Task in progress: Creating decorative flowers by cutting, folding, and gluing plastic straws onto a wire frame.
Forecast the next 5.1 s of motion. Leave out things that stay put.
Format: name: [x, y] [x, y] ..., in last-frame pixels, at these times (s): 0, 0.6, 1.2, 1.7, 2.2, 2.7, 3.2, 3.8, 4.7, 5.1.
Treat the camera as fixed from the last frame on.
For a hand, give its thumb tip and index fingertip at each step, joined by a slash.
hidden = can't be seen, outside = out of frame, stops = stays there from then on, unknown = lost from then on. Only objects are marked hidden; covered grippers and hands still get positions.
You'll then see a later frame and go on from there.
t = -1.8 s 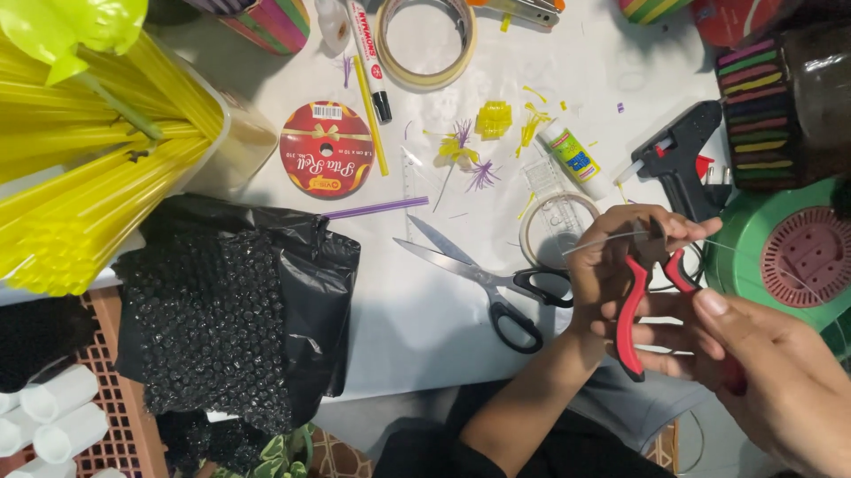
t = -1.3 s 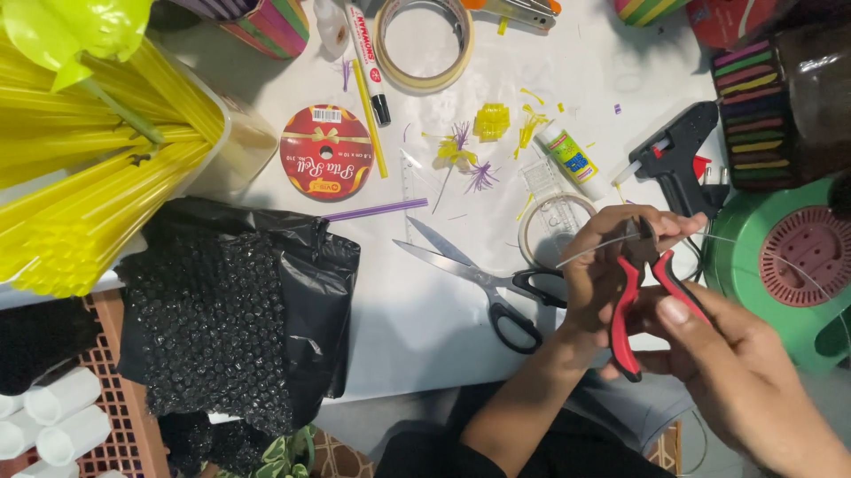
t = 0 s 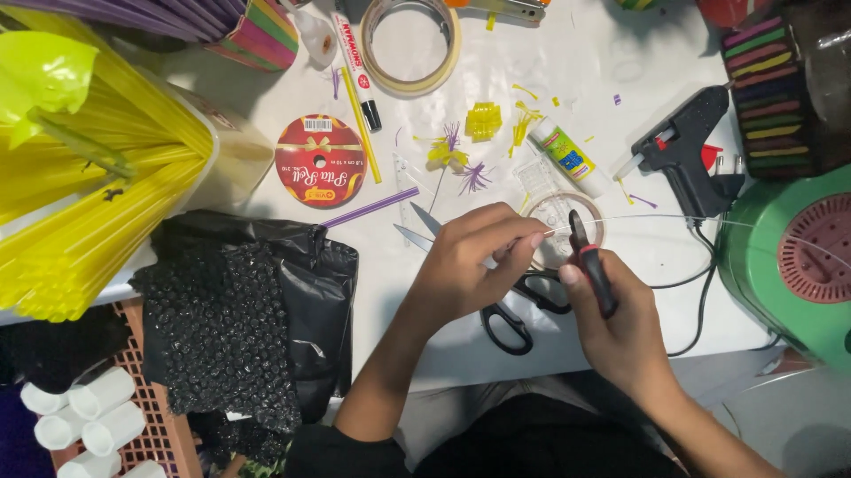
red-handled cutting pliers: [588, 258] [585, 258] [591, 270] [589, 266] [587, 267] [605, 264] [604, 270] [693, 271] [653, 247] [641, 242]
short piece of thin wire: [545, 235] [542, 238] [553, 255] [548, 253] [550, 258] [548, 263] hidden hidden hidden hidden
long length of thin wire: [711, 219] [702, 211] [713, 229] [713, 215] [712, 215] [730, 216] hidden hidden hidden hidden
left hand: [534, 239]/[545, 237] [530, 242]/[547, 242] [538, 251]/[556, 251] [537, 261]/[559, 256] [545, 267]/[556, 257] [646, 289]/[585, 270] [619, 281]/[583, 263] [468, 412]/[457, 407] [477, 439]/[475, 428] [574, 316]/[540, 257]
right hand: [570, 271]/[579, 294] [570, 262]/[567, 293] [546, 287]/[550, 287] [548, 283]/[575, 301] [551, 278]/[567, 297] [556, 273]/[575, 297] [555, 262]/[587, 287] [651, 287]/[644, 278] [640, 271]/[677, 228] [631, 258]/[661, 217]

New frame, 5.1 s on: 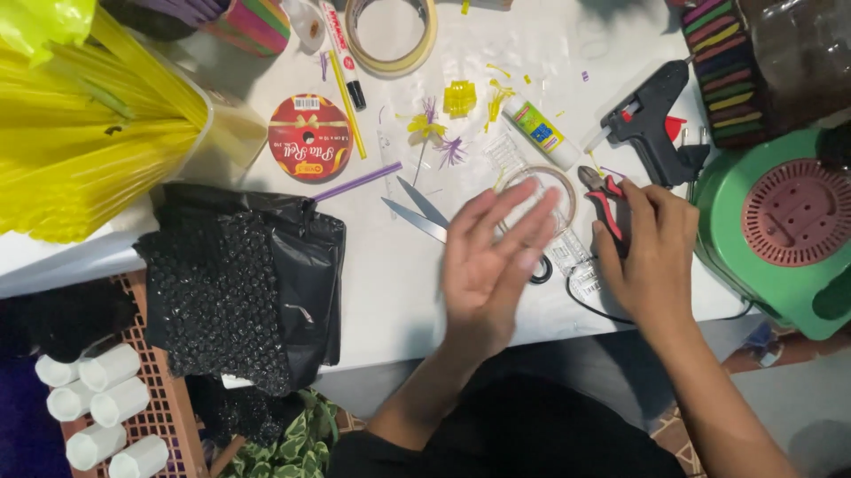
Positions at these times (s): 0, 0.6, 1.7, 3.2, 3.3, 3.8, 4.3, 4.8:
red-handled cutting pliers: [606, 203] [610, 200] hidden [606, 59] [571, 45] [571, 29] stops
short piece of thin wire: hidden [564, 251] [492, 140] [473, 144] [478, 148] [493, 148] [484, 155] [480, 158]
left hand: [531, 257]/[497, 201] [553, 255]/[526, 159] [470, 151]/[474, 141] [451, 149]/[452, 146] [453, 149]/[453, 148] [469, 156]/[464, 157] [472, 159]/[471, 159] [473, 162]/[465, 157]
right hand: [599, 221]/[625, 180] [576, 249]/[574, 237] [515, 131]/[509, 128] [598, 79]/[606, 41] [580, 61]/[578, 23] [494, 168]/[491, 143] [489, 155]/[487, 143] [497, 154]/[486, 147]

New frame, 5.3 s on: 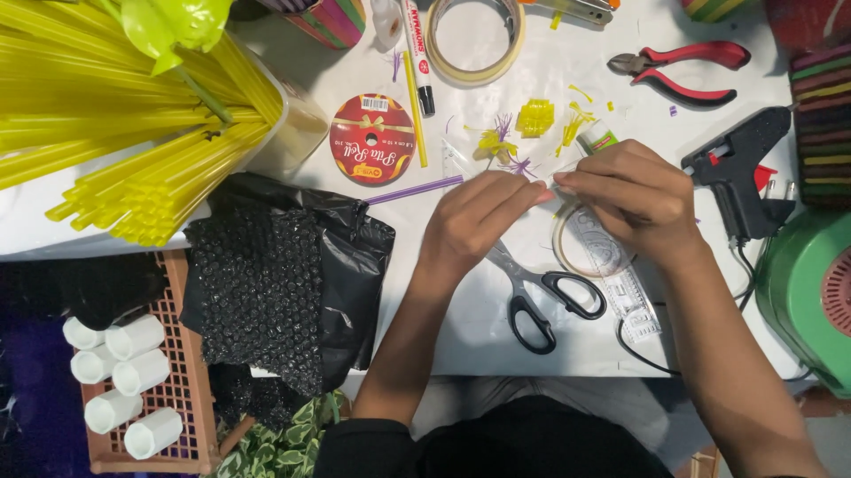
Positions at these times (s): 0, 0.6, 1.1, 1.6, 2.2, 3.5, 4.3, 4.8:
short piece of thin wire: [552, 186] [554, 179] [567, 201] [568, 195] [565, 193] [561, 176] [561, 147] [575, 145]
left hand: [540, 192]/[543, 188] [539, 185]/[547, 178] [551, 208]/[565, 201] [551, 204]/[566, 193] [548, 200]/[564, 192] [529, 181]/[532, 179] [520, 156]/[514, 144] [502, 151]/[508, 149]
right hand: [577, 183]/[562, 179] [580, 180]/[564, 176] [587, 190]/[574, 196] [591, 176]/[576, 196] [587, 170]/[570, 194] [582, 173]/[587, 167] [608, 137]/[609, 139] [620, 130]/[621, 137]

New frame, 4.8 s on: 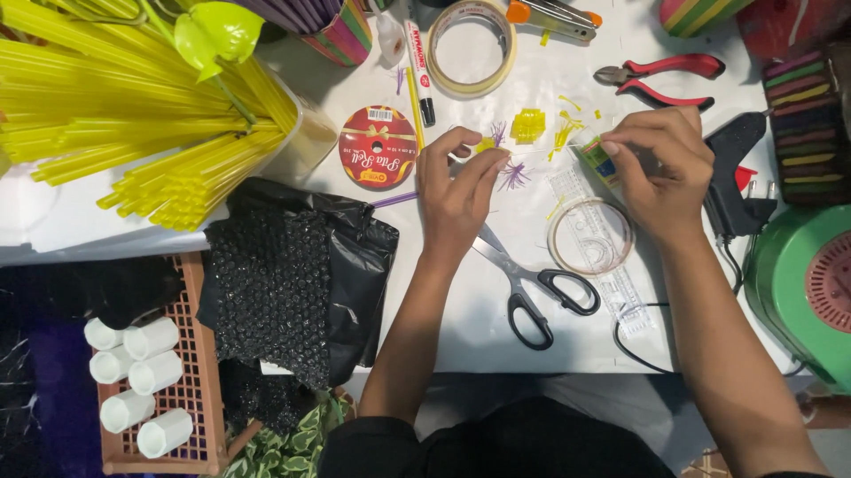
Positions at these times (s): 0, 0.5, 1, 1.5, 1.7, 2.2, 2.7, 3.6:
short piece of thin wire: [565, 147] [553, 160] [577, 149] [584, 140] [583, 125] [570, 155] [567, 170] [542, 200]
purple fringed straw piece: [515, 175] [515, 175] [515, 175] [515, 175] [515, 175] [515, 175] [522, 200] [539, 253]
left hand: [497, 154]/[503, 152] [500, 159]/[509, 158] [487, 153]/[493, 149] [516, 143]/[523, 124] [532, 137]/[549, 115] [521, 196]/[517, 181] [513, 177]/[531, 157] [538, 254]/[546, 235]
right hand: [607, 133]/[608, 139] [581, 155]/[586, 153] [609, 140]/[617, 148] [616, 139]/[627, 142] [618, 134]/[629, 138] [601, 149]/[618, 160] [602, 147]/[612, 137] [587, 274]/[592, 248]

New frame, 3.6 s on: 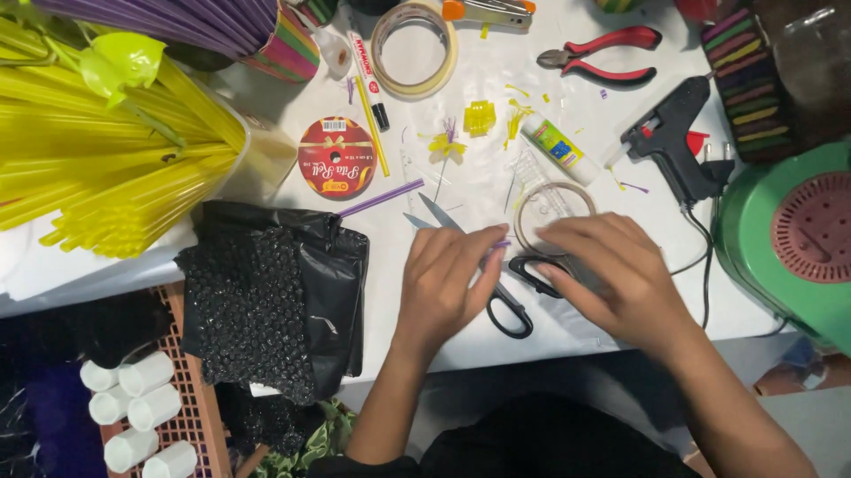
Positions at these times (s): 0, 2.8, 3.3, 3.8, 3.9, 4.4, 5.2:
purple fringed straw piece: [500, 244] [462, 215] [471, 216] [468, 221] stops
left hand: [499, 245]/[502, 226] [467, 218]/[467, 210] [472, 219]/[471, 211] [467, 220]/[465, 217] [466, 221]/[462, 219] stops

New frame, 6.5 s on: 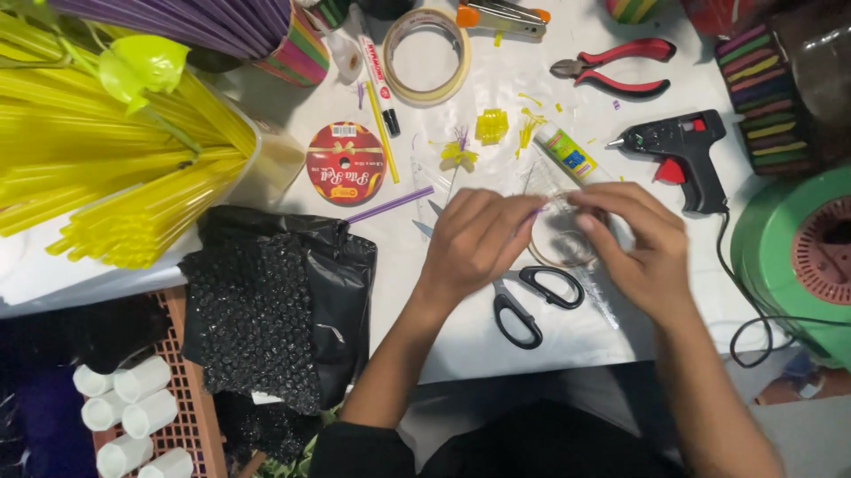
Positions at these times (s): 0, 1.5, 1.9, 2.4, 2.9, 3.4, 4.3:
purple fringed straw piece: [535, 211] [534, 212] [539, 209] [538, 210] [532, 213] [524, 219] [507, 212]
left hand: [531, 211]/[541, 199] [535, 218]/[534, 215] [536, 219]/[537, 212] [536, 222]/[537, 213] [527, 224]/[528, 215] [521, 227]/[519, 213] [508, 222]/[510, 206]
right hand: [580, 217]/[577, 200] [539, 220]/[549, 214] [546, 211]/[548, 218] [544, 219]/[547, 220] [537, 216]/[541, 216] [529, 212]/[541, 201] [518, 213]/[524, 210]

